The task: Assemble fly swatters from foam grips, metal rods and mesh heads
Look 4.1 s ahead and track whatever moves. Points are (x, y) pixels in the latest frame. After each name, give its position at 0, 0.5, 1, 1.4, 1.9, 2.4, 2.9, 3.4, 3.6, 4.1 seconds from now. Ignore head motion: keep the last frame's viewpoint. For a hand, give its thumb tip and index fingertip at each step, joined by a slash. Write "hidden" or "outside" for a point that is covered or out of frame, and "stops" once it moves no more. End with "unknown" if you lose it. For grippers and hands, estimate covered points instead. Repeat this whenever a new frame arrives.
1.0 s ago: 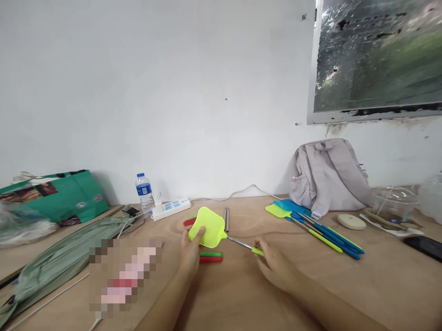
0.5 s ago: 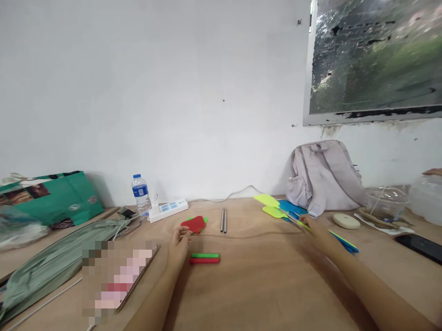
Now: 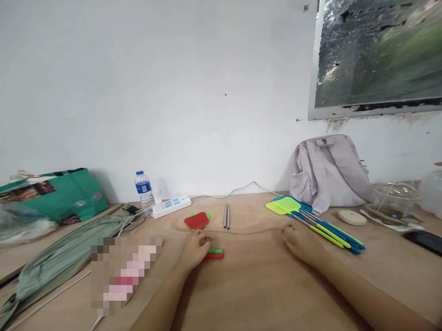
red mesh swatter head: (198, 221) (198, 221) (195, 221) (198, 226) (194, 223) (200, 252) (208, 254) stops
metal rod: (229, 216) (229, 216) (233, 221) (250, 218) (260, 221) (256, 229) (248, 243) (251, 240) (250, 244) (250, 247)
left hand: (206, 244)/(213, 241) (201, 241)/(208, 238) (195, 237)/(201, 223) (197, 235)/(204, 229) (186, 221)/(191, 221) (210, 227)/(207, 232) (227, 250)/(221, 244) (224, 251)/(220, 246) (226, 252)/(222, 246) (228, 258)/(225, 249)
right hand: (280, 235)/(279, 229) (232, 235)/(227, 229) (238, 232)/(238, 231) (256, 222)/(254, 223) (270, 236)/(269, 239) (269, 236)/(265, 236) (264, 245)/(262, 245) (266, 244)/(264, 243) (266, 245)/(263, 242) (266, 248)/(264, 247)

